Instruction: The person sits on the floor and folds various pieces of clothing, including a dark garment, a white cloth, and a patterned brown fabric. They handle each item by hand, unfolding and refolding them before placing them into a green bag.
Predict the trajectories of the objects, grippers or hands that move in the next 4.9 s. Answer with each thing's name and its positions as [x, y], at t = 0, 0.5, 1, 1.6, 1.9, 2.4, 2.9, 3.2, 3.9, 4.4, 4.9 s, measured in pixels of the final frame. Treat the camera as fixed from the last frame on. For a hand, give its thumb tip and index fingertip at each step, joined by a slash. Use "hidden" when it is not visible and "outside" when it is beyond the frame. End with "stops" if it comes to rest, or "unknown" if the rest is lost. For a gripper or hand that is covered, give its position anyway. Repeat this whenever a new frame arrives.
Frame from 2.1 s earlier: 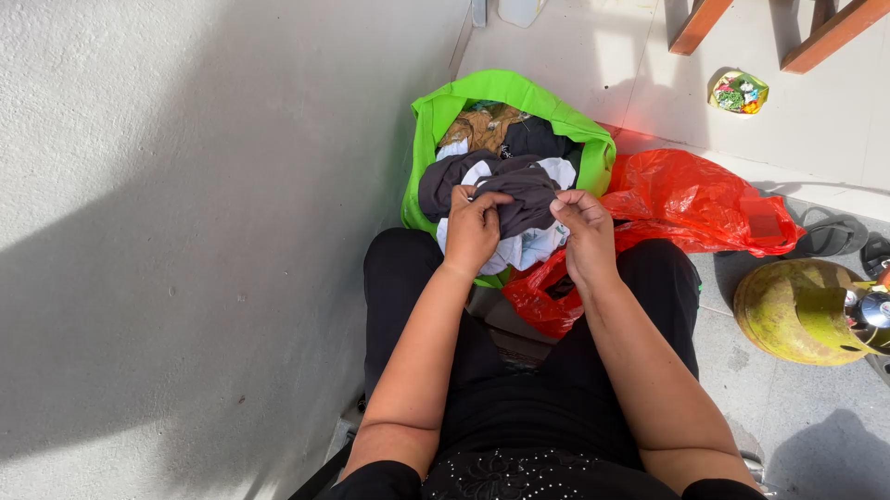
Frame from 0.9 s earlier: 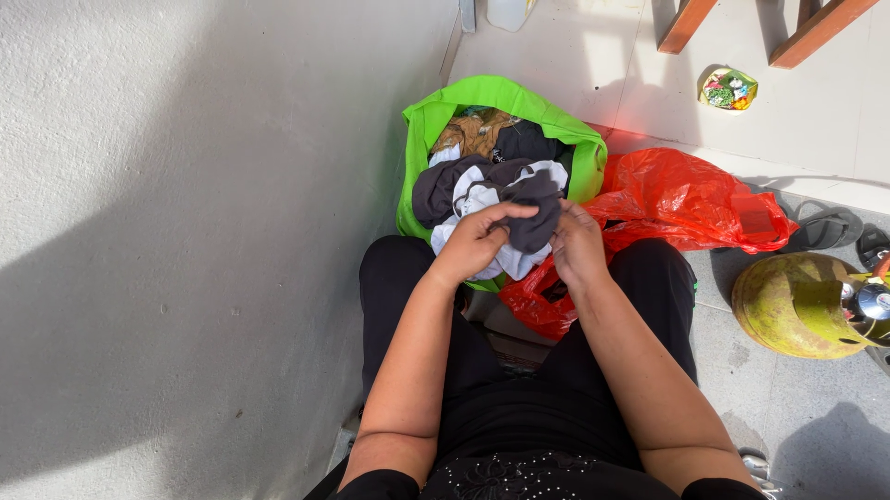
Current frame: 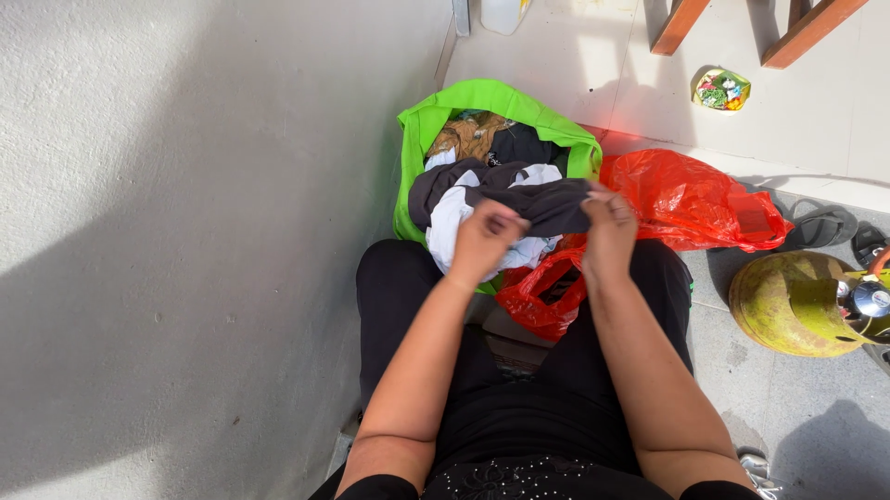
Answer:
white printed shirt with dark gray sleeves: [501, 211] [490, 210] [493, 215] [489, 212] [485, 210] [486, 213] [486, 213] [482, 211] [482, 214] stops
left hand: [523, 225]/[515, 217] [522, 208]/[518, 210] [472, 197]/[485, 199] [506, 210]/[499, 212] [479, 197]/[491, 206] [486, 199]/[475, 211] [496, 204]/[499, 210] [501, 207]/[503, 199] [507, 214]/[521, 213] [531, 247]/[525, 249] [539, 244]/[532, 231]
right hand: [588, 202]/[588, 195] [526, 224]/[549, 197] [560, 201]/[561, 202] [532, 212]/[540, 205] [506, 226]/[521, 211] [549, 210]/[555, 200] [544, 219]/[547, 211] [515, 222]/[517, 224] [528, 213]/[537, 206] [594, 191]/[604, 190] [546, 220]/[540, 216]

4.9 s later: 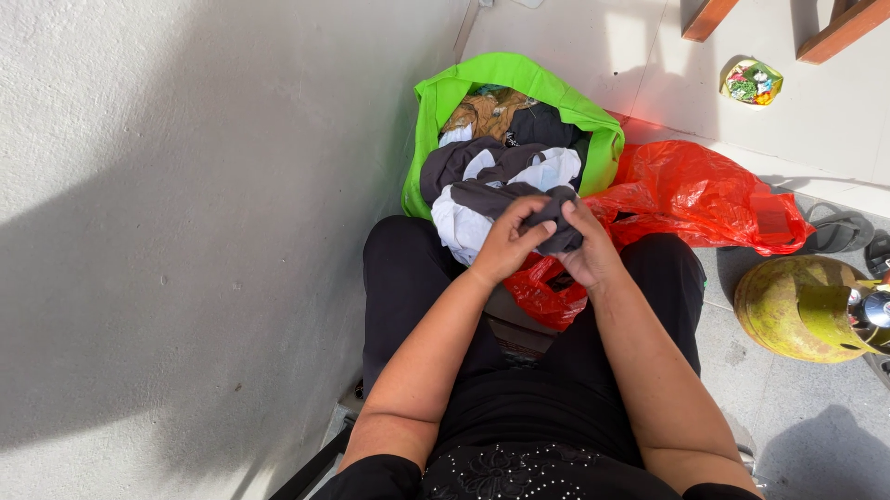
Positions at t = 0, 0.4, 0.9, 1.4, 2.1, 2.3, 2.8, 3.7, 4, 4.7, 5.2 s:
white printed shirt with dark gray sleeves: [503, 197] [524, 217] [536, 207] [548, 142] [500, 169] [499, 172] [512, 151] [507, 172] [530, 185] [548, 155] [539, 161]
left hand: [558, 229]/[551, 214] [512, 223]/[492, 206] [551, 234]/[555, 224] [465, 94]/[474, 44] [439, 172]/[416, 176] [447, 195]/[433, 211] [422, 158]/[426, 136] [510, 187]/[525, 154] [491, 158]/[478, 155] [429, 126]/[439, 132] [394, 127]/[413, 103]
right hand: [568, 204]/[561, 199] [639, 232]/[610, 236] [663, 137]/[606, 153] outside/[830, 75] [719, 83]/[714, 85] [739, 80]/[733, 85] [754, 61]/[760, 50] [585, 168]/[575, 151] [657, 162]/[643, 145] [743, 72]/[733, 59] [695, 81]/[682, 56]

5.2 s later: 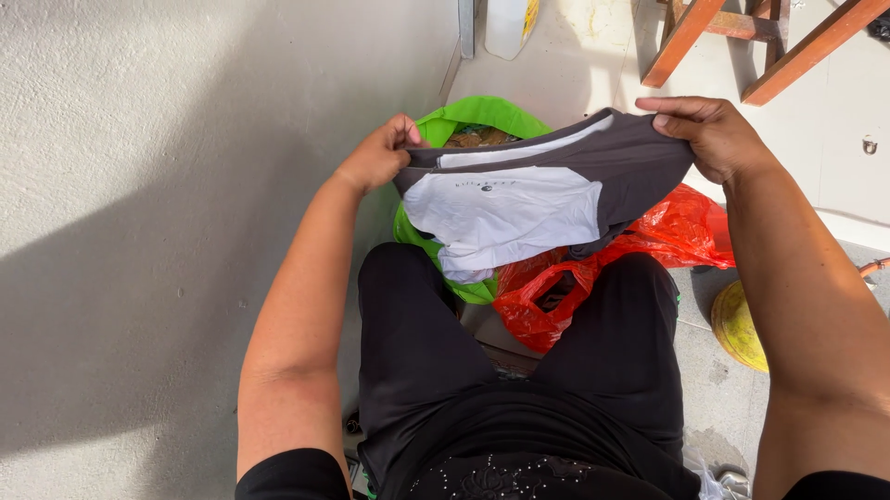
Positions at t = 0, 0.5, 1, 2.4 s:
white printed shirt with dark gray sleeves: [528, 192] [525, 214] [534, 199] [523, 79]
left hand: [397, 163]/[415, 142] [392, 182]/[422, 188] [426, 170]/[441, 161] outside
right hand: [658, 122]/[646, 102] [616, 183]/[614, 170] [624, 154]/[620, 146] [659, 26]/[655, 25]

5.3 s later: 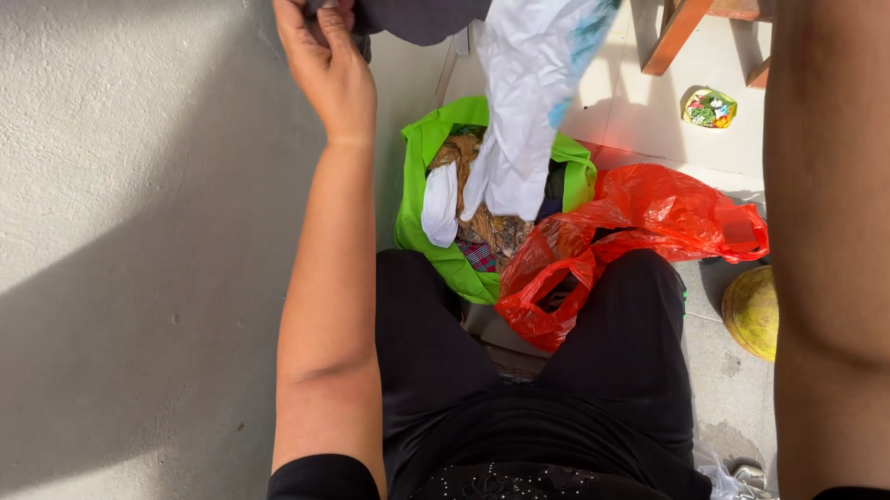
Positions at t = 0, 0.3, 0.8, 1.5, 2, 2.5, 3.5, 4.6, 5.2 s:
white printed shirt with dark gray sleeves: [515, 76] [565, 206] [552, 270] [508, 218] [478, 169] [507, 213] [485, 169] [506, 159] [532, 223]
left hand: [331, 9]/outside [393, 173]/[402, 153] [516, 259]/[529, 256] [490, 215]/[483, 209] [439, 165]/[425, 139] [470, 197]/[471, 171] [456, 162]/[468, 159] [504, 190]/[515, 172] [476, 224]/[480, 218]
right hand: [830, 91]/[842, 45] [692, 298]/[696, 263] [644, 339]/[639, 308] [553, 172]/[565, 142] [563, 169]/[581, 153] [528, 212]/[609, 130] [539, 159]/[557, 120] [602, 203]/[556, 165] [605, 187]/[569, 178]

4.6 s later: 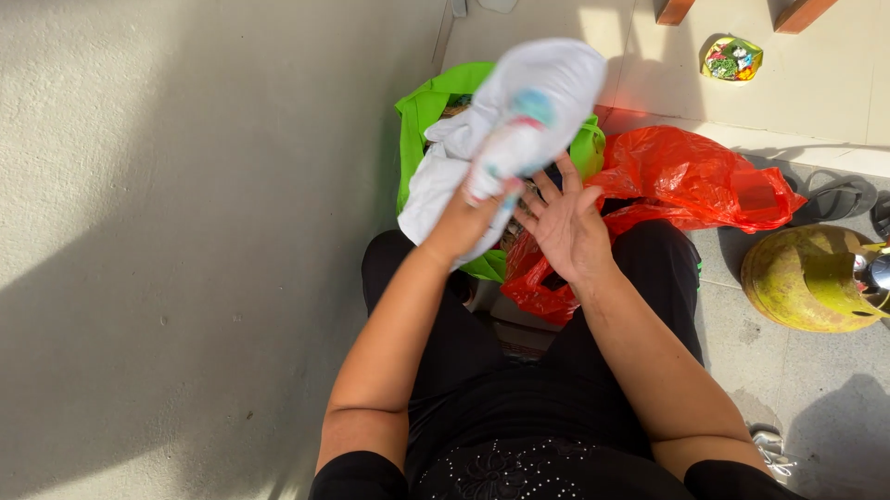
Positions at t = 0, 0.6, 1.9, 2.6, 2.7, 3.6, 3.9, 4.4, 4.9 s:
white printed shirt with dark gray sleeves: [501, 139] [532, 205] [657, 218] [618, 220] [610, 226] hidden hidden hidden hidden
red plastic bag: [661, 187] [661, 187] [673, 147] [653, 164] [645, 164] [631, 180] stops
brown patterned garment: [483, 153] [483, 153] [483, 153] [483, 153] [483, 153] [483, 153] [483, 153] [488, 162] [490, 174]
small white cloth: [441, 182] [441, 182] [441, 182] [441, 182] [441, 182] [446, 182] [440, 170] [409, 142] [409, 142]
left hand: [499, 173]/[511, 152] [473, 207]/[478, 199] [606, 300]/[621, 294] [610, 338]/[614, 327] [605, 336]/[611, 325] [458, 229]/[458, 220] [455, 223]/[455, 216] [480, 202]/[470, 199] [501, 219]/[503, 221]
right hand: [604, 186]/[555, 143] [609, 167]/[571, 156] [705, 186]/[696, 190] [613, 208]/[645, 208] [595, 218]/[638, 210] [463, 236]/[460, 226] [478, 204]/[478, 193] [523, 193]/[534, 183] [541, 178]/[543, 168]

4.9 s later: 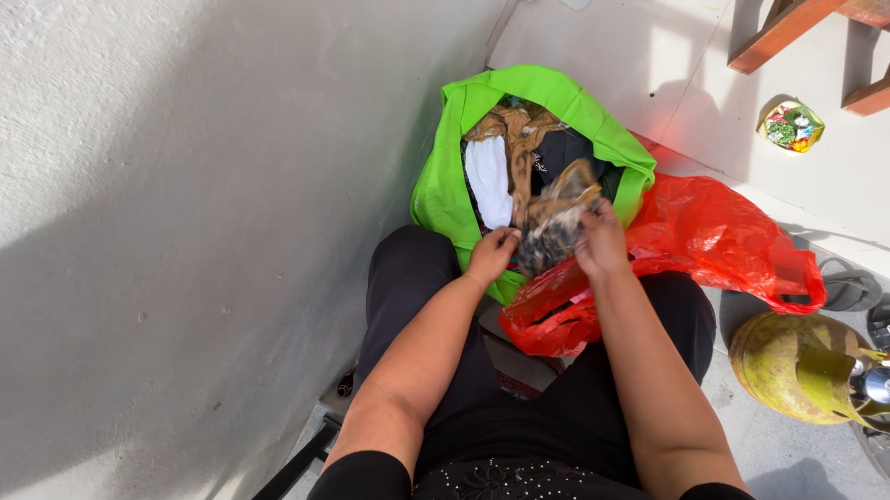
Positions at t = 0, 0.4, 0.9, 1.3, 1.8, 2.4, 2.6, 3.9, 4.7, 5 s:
brown patterned garment: [545, 201] [525, 208] [542, 199] [525, 215] [543, 194] [537, 206] [539, 202] [531, 197] [536, 188] [529, 190]
left hand: [522, 235]/[522, 236] [504, 208]/[496, 190] [523, 224]/[515, 221] [498, 204]/[506, 212] [544, 199]/[507, 185] [508, 191]/[524, 200] [519, 208]/[478, 201] [504, 220]/[530, 231] [505, 235]/[500, 205] [514, 237]/[508, 243]
right hand: [581, 208]/[587, 199] [574, 212]/[577, 200] [557, 243]/[563, 217] [532, 289]/[517, 274] [564, 236]/[555, 230] [556, 240]/[556, 218] [584, 221]/[586, 215] [562, 238]/[564, 231] [560, 227]/[556, 209] [567, 214]/[581, 194]

